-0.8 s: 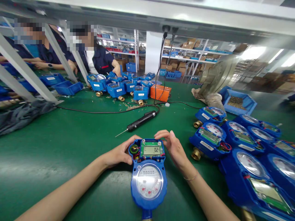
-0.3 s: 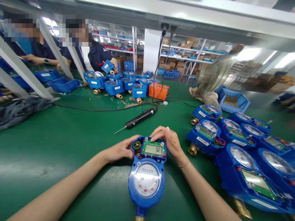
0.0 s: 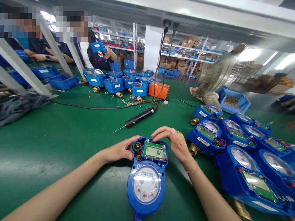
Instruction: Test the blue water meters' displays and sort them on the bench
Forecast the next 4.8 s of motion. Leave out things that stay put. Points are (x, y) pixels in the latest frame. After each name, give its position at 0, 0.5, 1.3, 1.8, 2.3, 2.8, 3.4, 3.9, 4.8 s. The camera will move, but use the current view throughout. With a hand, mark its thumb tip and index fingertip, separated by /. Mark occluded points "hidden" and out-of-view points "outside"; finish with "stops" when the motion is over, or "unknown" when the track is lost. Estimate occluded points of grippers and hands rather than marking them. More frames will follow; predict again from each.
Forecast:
right hand: (171, 129)/(155, 142) (150, 163)/(152, 143) (152, 157)/(153, 144) (176, 158)/(170, 146) (171, 157)/(164, 147) stops

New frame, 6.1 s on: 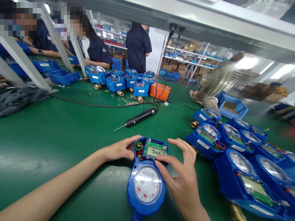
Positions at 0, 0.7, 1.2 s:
right hand: (161, 161)/(159, 158) (160, 159)/(158, 159) (164, 167)/(178, 147)

